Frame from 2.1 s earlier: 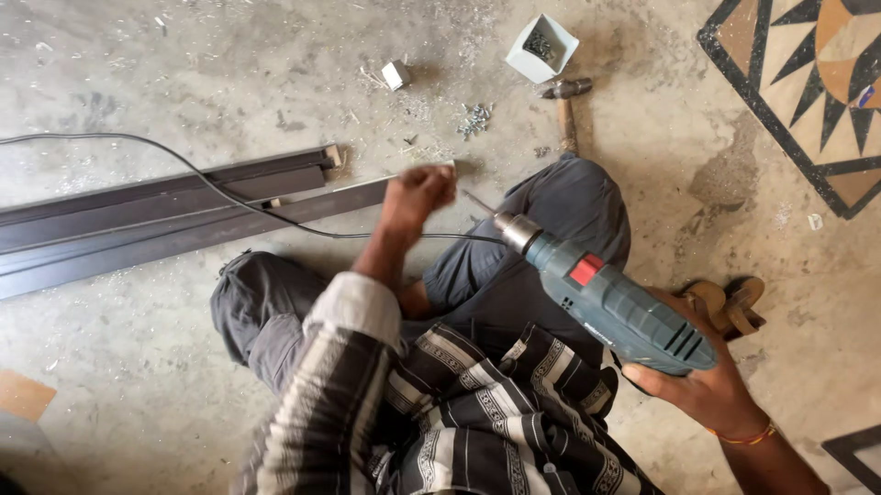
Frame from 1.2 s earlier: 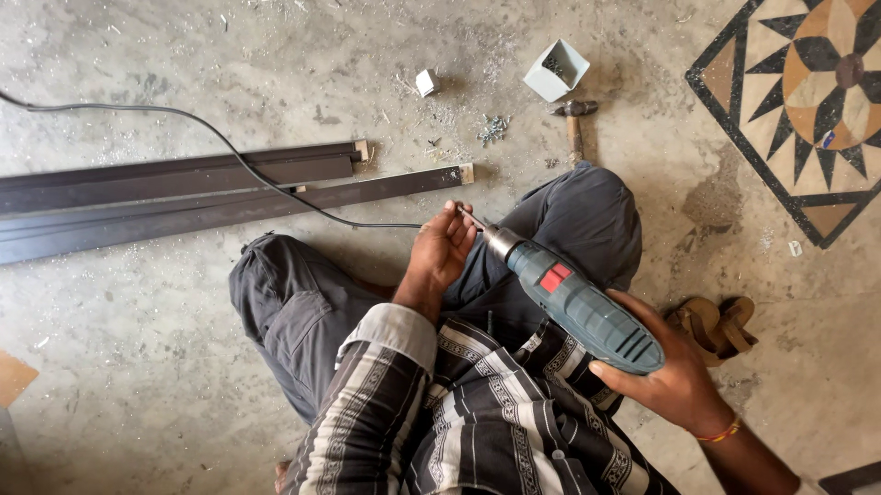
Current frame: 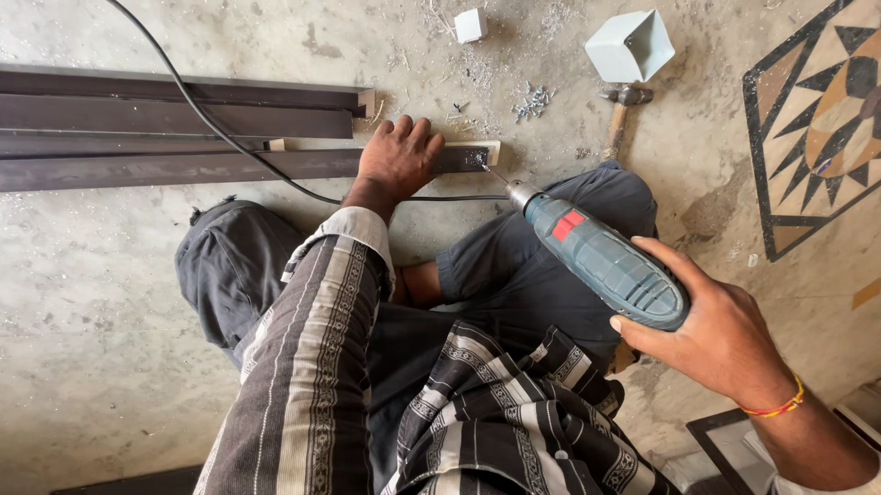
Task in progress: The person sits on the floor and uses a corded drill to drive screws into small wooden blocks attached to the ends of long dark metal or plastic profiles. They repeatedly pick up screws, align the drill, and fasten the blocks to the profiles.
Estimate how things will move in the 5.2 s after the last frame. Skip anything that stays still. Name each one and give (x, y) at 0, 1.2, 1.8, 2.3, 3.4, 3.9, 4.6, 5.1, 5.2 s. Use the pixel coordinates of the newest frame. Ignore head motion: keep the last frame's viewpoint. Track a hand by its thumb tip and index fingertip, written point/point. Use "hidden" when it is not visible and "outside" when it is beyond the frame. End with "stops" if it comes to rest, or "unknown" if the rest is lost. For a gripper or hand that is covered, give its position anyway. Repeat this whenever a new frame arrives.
teal corded drill: (599, 258) (576, 263) (572, 270) (573, 275) (582, 252) (672, 242) (656, 219) (658, 231) (658, 231)
long dark metal profile with end block: (248, 166) (233, 166) (242, 176) (249, 178) (228, 172) (198, 165) (161, 158) (110, 161) (122, 159)
left hand: (439, 175)/(431, 140) (426, 160)/(424, 141) (426, 165)/(424, 153) (424, 166)/(422, 154) (429, 166)/(422, 150) (439, 151)/(441, 142) (442, 159)/(442, 139) stops
right hand: (614, 322)/(641, 238) (598, 322)/(605, 225) (614, 319)/(586, 219) (637, 323)/(578, 220) (632, 318)/(624, 225) (722, 260)/(676, 242) (672, 213)/(712, 201) (475, 164)/(472, 127) (475, 164)/(471, 132)

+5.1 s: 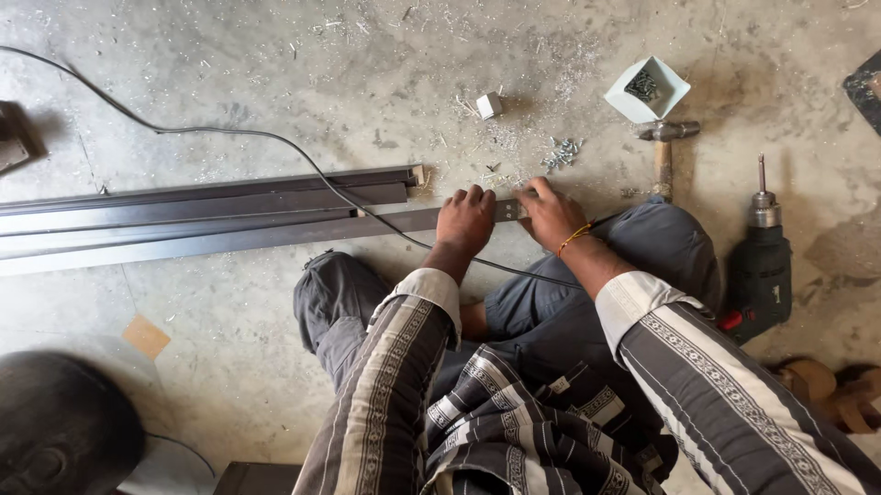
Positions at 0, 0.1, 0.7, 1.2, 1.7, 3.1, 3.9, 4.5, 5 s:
teal corded drill: (760, 272) (760, 272) (760, 272) (760, 272) (760, 272) (760, 272) (764, 278) (778, 277) outside
long dark metal profile with end block: (262, 238) (268, 236) (283, 242) (258, 285) (235, 332) (289, 246) (298, 242) (301, 241) (305, 239)
left hand: (490, 213)/(489, 198) (492, 215)/(490, 199) (493, 241)/(484, 210) (481, 245)/(475, 262) (482, 280)/(480, 289) (495, 231)/(490, 201) (485, 235)/(482, 205) (489, 232)/(489, 201) (494, 211)/(498, 196)
right hand: (512, 219)/(505, 188) (513, 219)/(505, 192) (511, 241)/(512, 193) (526, 277)/(507, 257) (534, 300)/(510, 286) (592, 345)/(590, 323) (759, 308)/(768, 330) (797, 312)/(748, 311) outside

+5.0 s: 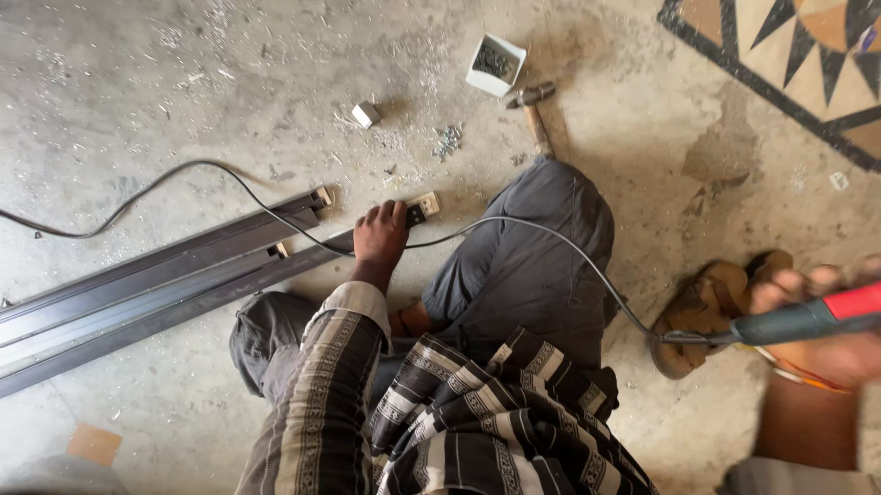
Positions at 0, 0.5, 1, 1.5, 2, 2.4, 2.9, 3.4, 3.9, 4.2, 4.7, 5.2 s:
teal corded drill: (826, 313) (657, 276) (568, 267) (561, 263) (482, 269) (480, 263) (476, 255) (422, 270) (451, 255) (455, 255) (477, 259) (482, 267)
long dark metal profile with end block: (220, 294) (230, 291) (204, 310) (204, 310) (212, 303) (214, 303) (207, 306) (203, 309) (198, 313) (180, 323) (193, 317) (204, 310)
left hand: (404, 218)/(403, 203) (413, 213)/(405, 183) (488, 250)/(513, 246) (523, 281)/(531, 267) (403, 217)/(402, 191) (403, 217)/(403, 191) (406, 217)/(405, 193) (406, 216)/(404, 193) (405, 215)/(403, 192) (435, 235)/(410, 185) (422, 212)/(430, 204) (425, 208)/(427, 196)
right hand: outside/(825, 288) (695, 361)/(688, 292) (600, 318)/(610, 263) (577, 324)/(569, 273) (507, 322)/(507, 246) unknown

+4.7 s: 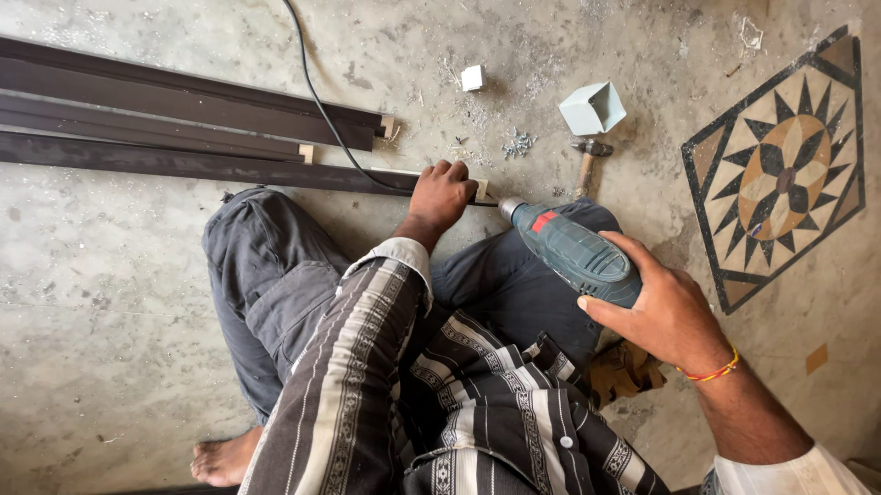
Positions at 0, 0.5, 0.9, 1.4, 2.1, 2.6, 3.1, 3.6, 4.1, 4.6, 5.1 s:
teal corded drill: (571, 252) (565, 261) (551, 258) (550, 257) (547, 258) (544, 257) (535, 262) (561, 265) (599, 287) (608, 290) (605, 291)
long dark metal profile with end block: (245, 169) (257, 169) (251, 170) (248, 172) (243, 172) (245, 172) (243, 172) (244, 171) (250, 171) (261, 171) (269, 173)
left hand: (467, 191)/(475, 189) (468, 189)/(474, 180) (454, 187)/(463, 171) (453, 188)/(461, 170) (454, 188)/(461, 171) (451, 189)/(459, 173) (453, 186)/(459, 172) (470, 209)/(467, 170) (469, 181)/(465, 174) (471, 179)/(462, 174) (465, 182)/(457, 171)
right hand: (586, 305)/(606, 232) (573, 312)/(596, 246) (563, 309)/(583, 242) (560, 309)/(583, 241) (544, 299)/(567, 244) (546, 303)/(574, 240) (541, 314)/(565, 246) (571, 317)/(599, 254) (602, 336)/(627, 286) (612, 336)/(637, 293) (608, 336)/(627, 299)

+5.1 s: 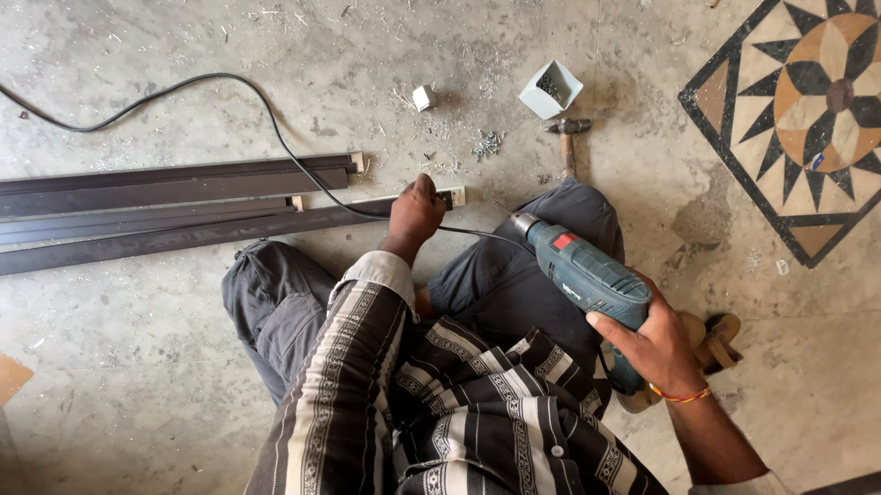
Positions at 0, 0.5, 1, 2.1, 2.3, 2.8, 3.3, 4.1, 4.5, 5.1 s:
teal corded drill: (585, 271) (591, 276) (594, 275) (602, 262) (602, 262) (603, 259) (603, 260) (598, 267) stops
left hand: (441, 194)/(433, 186) (441, 203)/(440, 203) (445, 205)/(440, 200) (481, 210)/(478, 207) (482, 207)/(484, 203) (465, 187)/(469, 194) (476, 189)/(479, 196) (425, 221)/(448, 201) stops
right hand: (594, 318)/(613, 275) (604, 318)/(600, 293) (609, 316)/(600, 295) (644, 289)/(620, 278) (644, 288)/(619, 275) (642, 287)/(618, 274) (637, 288)/(618, 277) (638, 293)/(614, 287) stops

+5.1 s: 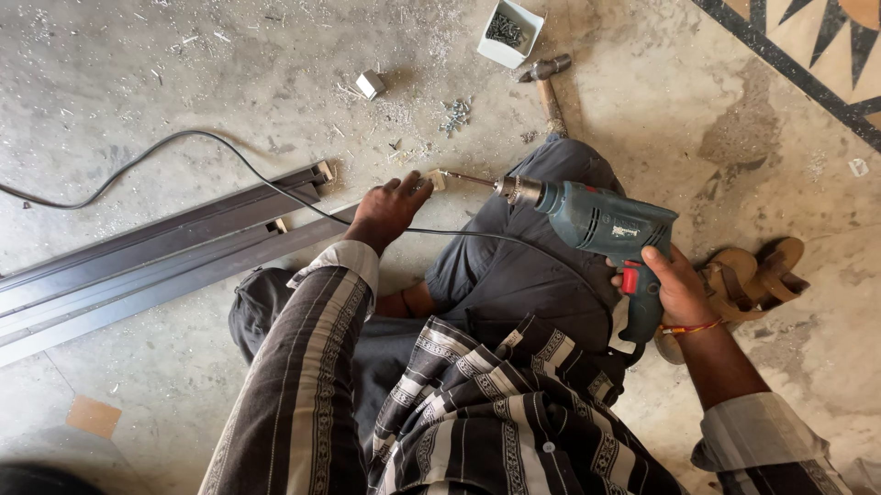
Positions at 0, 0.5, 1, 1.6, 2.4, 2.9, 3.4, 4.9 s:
long dark metal profile with end block: (224, 267) (224, 268) (224, 265) (223, 266) (224, 267) (222, 268) (223, 267) (196, 272)
left hand: (409, 202)/(429, 179) (416, 202)/(428, 187) (412, 202)/(427, 187) (411, 200)/(422, 179) (413, 196)/(426, 175) (410, 195)/(423, 176) (414, 208)/(417, 173) (405, 208)/(380, 182)

